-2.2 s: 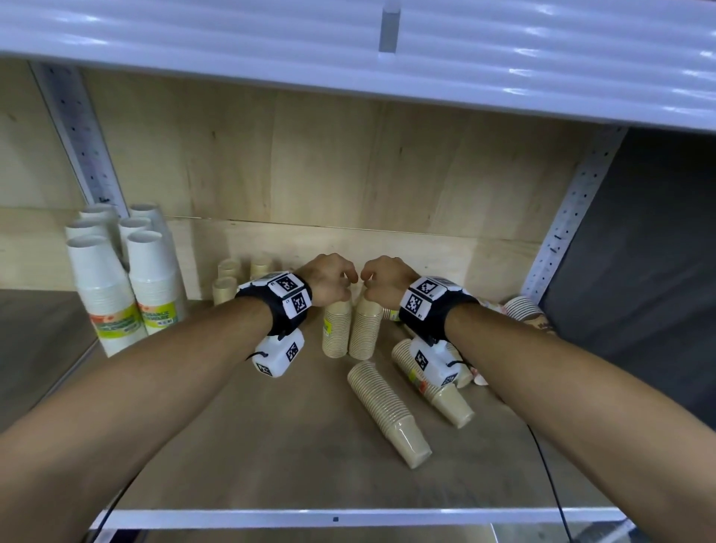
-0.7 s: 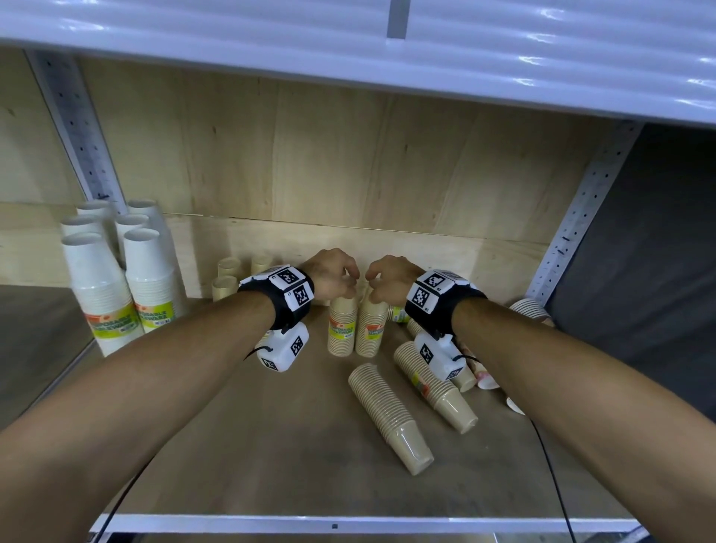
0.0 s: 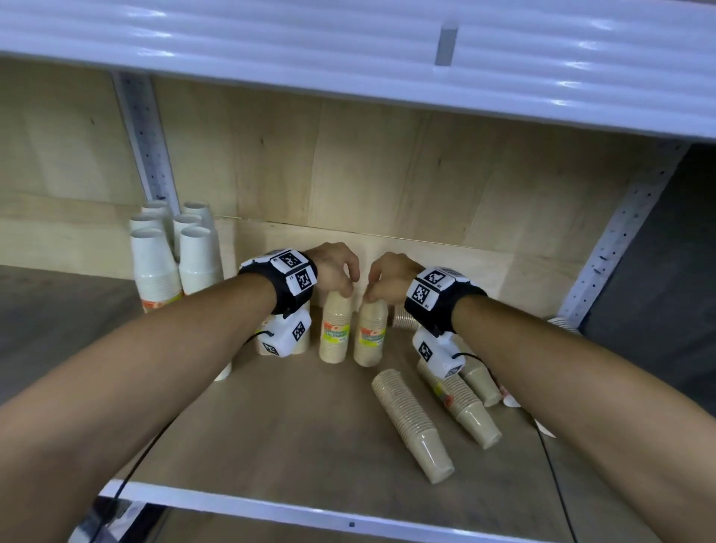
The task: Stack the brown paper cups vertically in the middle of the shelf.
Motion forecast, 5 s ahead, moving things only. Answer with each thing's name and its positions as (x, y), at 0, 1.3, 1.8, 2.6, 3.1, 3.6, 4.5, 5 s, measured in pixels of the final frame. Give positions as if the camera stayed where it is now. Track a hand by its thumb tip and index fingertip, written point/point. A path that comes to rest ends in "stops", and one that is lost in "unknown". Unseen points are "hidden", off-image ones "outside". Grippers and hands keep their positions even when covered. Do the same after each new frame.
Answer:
stack of brown paper cups: (336, 328) (245, 354) (251, 341) (261, 321) stops
stack of brown paper cups: (371, 331) (291, 344) (291, 352) (293, 365) stops
stack of brown paper cups: (413, 424) (413, 424) (413, 424) (422, 444) (426, 440) (402, 369) (388, 344) (386, 345)
stack of brown paper cups: (460, 404) (460, 404) (460, 404) (454, 390) (452, 391) (461, 363) (418, 351) (415, 352)
left hand: (349, 293)/(356, 282) (272, 307)/(277, 294) (377, 332)/(384, 316) (434, 460)/(449, 435) (425, 462)/(446, 436) (433, 369)/(435, 344) (409, 324)/(402, 296) (409, 315)/(410, 294)
right hand: (366, 298)/(374, 289) (283, 307)/(294, 293) (375, 328)/(388, 315) (465, 429)/(488, 406) (463, 426)/(482, 405) (463, 372)/(481, 358) (413, 316)/(420, 301) (413, 317)/(419, 301)

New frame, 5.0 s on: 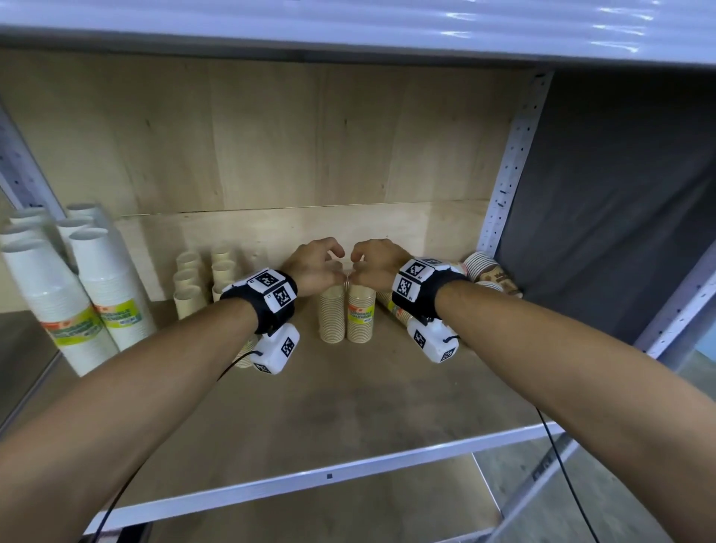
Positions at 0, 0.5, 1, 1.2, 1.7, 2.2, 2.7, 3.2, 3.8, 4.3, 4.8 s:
stack of brown paper cups: (331, 310) (330, 305) (332, 304) (333, 303) (333, 302) (333, 304) (333, 303) (330, 308) (223, 365) (182, 365) (194, 315)
stack of brown paper cups: (360, 310) (361, 307) (361, 308) (361, 308) (361, 307) (362, 308) (361, 307) (362, 308) (283, 350) (238, 350) (221, 320)
left hand: (347, 276)/(344, 257) (339, 273)/(343, 257) (341, 270)/(341, 256) (339, 274)/(345, 256) (336, 271)/(342, 255) (340, 273)/(342, 257) (339, 277)/(344, 256) (334, 282)/(333, 270) (228, 318)/(227, 306) (191, 330)/(196, 316) (196, 289)/(205, 273)
right hand: (350, 277)/(353, 262) (351, 275)/(358, 266) (352, 276)/(361, 263) (351, 277)/(361, 262) (350, 278)/(361, 264) (352, 277)/(362, 265) (352, 277)/(362, 265) (351, 278)/(359, 265) (262, 321)/(268, 305) (218, 330)/(225, 311) (223, 290)/(241, 282)

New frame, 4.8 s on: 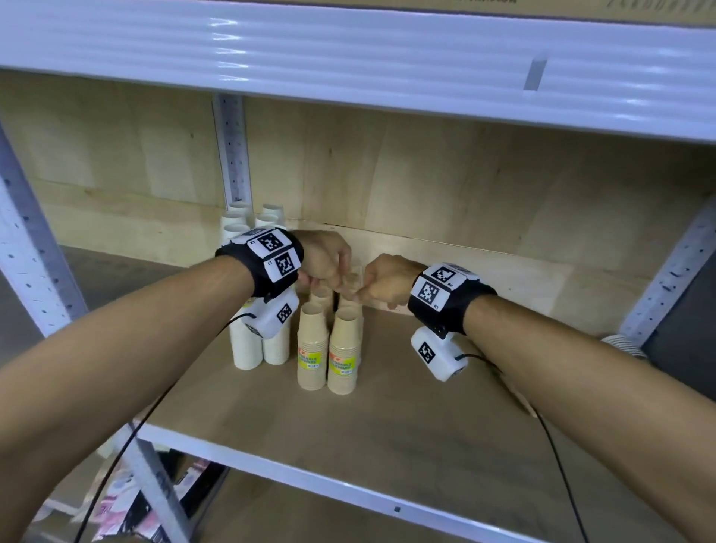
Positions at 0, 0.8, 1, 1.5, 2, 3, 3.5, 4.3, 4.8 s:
stack of brown paper cups: hidden (491, 321) (491, 321) (497, 317) (491, 317) (470, 332) (465, 337) (462, 343) (414, 360)
stack of brown paper cups: hidden (519, 372) (513, 365) (504, 364) (502, 363) (484, 349) (482, 349) (478, 350) (440, 360)
left hand: (334, 291)/(343, 279) (477, 314)/(483, 301) (484, 324)/(488, 308) (474, 335)/(482, 317) (467, 335)/(474, 315) (458, 356)/(459, 325) (463, 336)/(457, 309) (464, 318)/(467, 302) (404, 321)/(415, 309)
right hand: (355, 298)/(370, 295) (509, 347)/(518, 333) (507, 363)/(516, 347) (502, 389)/(515, 362) (501, 386)/(519, 357) (492, 328)/(500, 313) (485, 314)/(490, 304) (480, 319)/(480, 305) (440, 325)/(444, 314)

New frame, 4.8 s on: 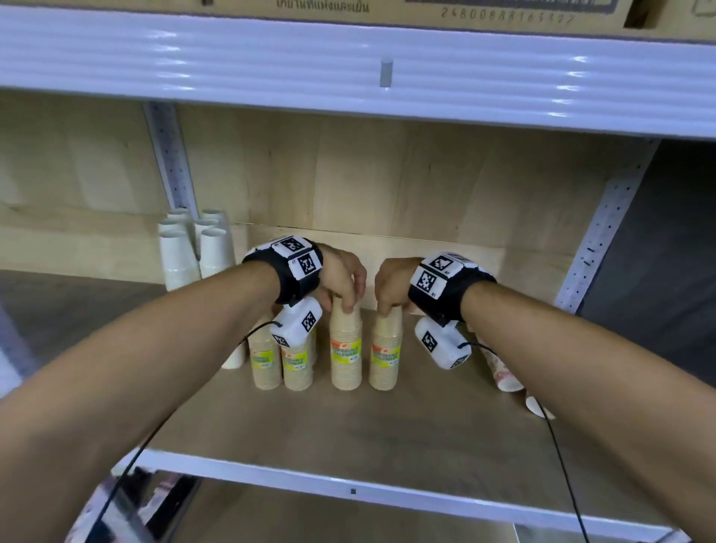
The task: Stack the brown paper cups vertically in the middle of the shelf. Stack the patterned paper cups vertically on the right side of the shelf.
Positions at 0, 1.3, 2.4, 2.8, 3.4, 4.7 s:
stack of brown paper cups: (346, 345) (249, 376) (267, 393) stops
stack of brown paper cups: (386, 346) (290, 373) (291, 385) stops
stack of pink patterned paper cups: (501, 372) (501, 372) (501, 372) (502, 360) (504, 366) (496, 348)
stack of tan patterned paper cups: (538, 405) (538, 405) (538, 405) (552, 363) (558, 362) (546, 359)
left hand: (346, 312)/(356, 299) (249, 343)/(256, 329) (444, 313)/(460, 291) (485, 353)/(515, 331) (501, 374)/(528, 361) (506, 339)/(509, 315)
right hand: (380, 312)/(386, 302) (273, 343)/(284, 330) (504, 327)/(523, 321) (532, 372)/(555, 328) (539, 397)/(577, 363) (536, 334)/(542, 331)

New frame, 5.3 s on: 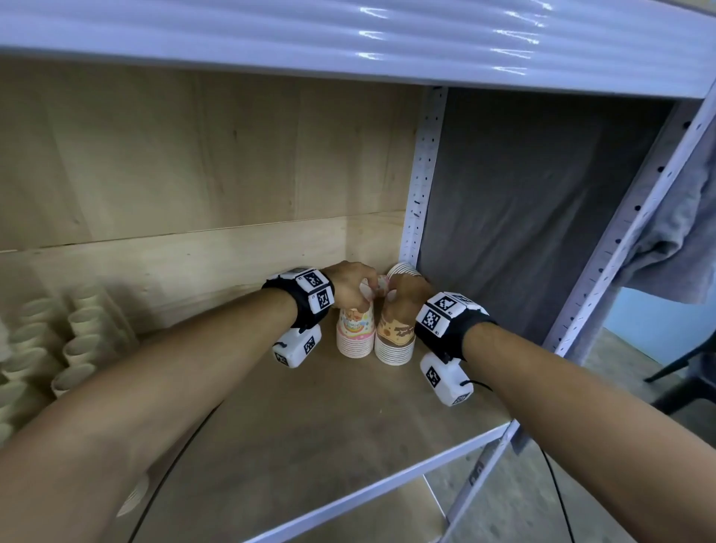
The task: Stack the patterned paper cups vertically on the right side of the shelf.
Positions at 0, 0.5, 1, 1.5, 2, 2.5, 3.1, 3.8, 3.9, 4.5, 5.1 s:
stack of pink patterned paper cups: (356, 325) (273, 341) (229, 361) (183, 383) (188, 334) stops
stack of tan patterned paper cups: (395, 333) (339, 337) (249, 354) (239, 363) (253, 364) stops
stack of pink patterned paper cups: (360, 286) (360, 286) (360, 286) (360, 286) (360, 286) (360, 286) (382, 269) (382, 271) (381, 269) (348, 259) (335, 267)
stack of tan patterned paper cups: (403, 273) (403, 273) (403, 273) (403, 273) (403, 273) (403, 273) (413, 274) (412, 277) (412, 275) (379, 269) (360, 272)
left hand: (364, 307)/(374, 290) (281, 311)/(285, 294) unknown
right hand: (382, 311)/(385, 300) (327, 310)/(326, 303) (237, 331)/(239, 318) (224, 350)/(217, 324) (269, 321)/(258, 283) (381, 282)/(387, 256) (404, 301)/(414, 281) (406, 305)/(421, 285) (408, 300)/(421, 282) (370, 259)/(372, 254) (346, 271)/(349, 259)

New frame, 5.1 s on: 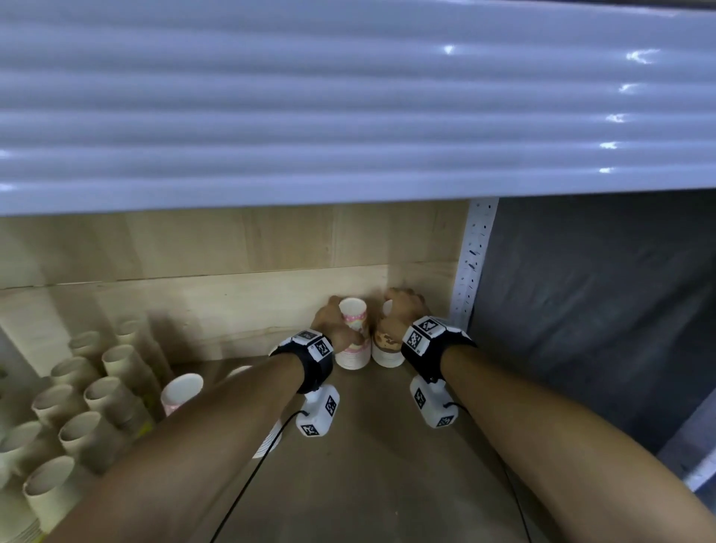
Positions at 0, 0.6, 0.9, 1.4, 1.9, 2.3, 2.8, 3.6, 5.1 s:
stack of pink patterned paper cups: (182, 394) (182, 394) (182, 394) (182, 394) (182, 394) (182, 394) (182, 394) (182, 394) (293, 379)
stack of tan patterned paper cups: (266, 439) (266, 439) (266, 439) (266, 439) (266, 439) (266, 439) (266, 439) (266, 439) (354, 377)
stack of tan patterned paper cups: (388, 337) (393, 336) (391, 334) (387, 331) (389, 331) (388, 331) (386, 336) (297, 447) (297, 447)
left hand: (370, 339)/(347, 309) (365, 315)/(355, 293) (366, 323)/(357, 299) (367, 322)/(360, 298) (370, 316)/(359, 296) (365, 317)/(356, 308) (363, 310)/(352, 285) (225, 366)/(227, 346) (311, 345)/(315, 323)
right hand: (381, 325)/(387, 311) (381, 310)/(381, 299) (383, 315)/(385, 313) (386, 314)/(375, 306) (386, 313)/(380, 304) (386, 310)/(384, 302) (389, 308)/(387, 300) (235, 369)/(240, 352) (346, 357)/(351, 342)

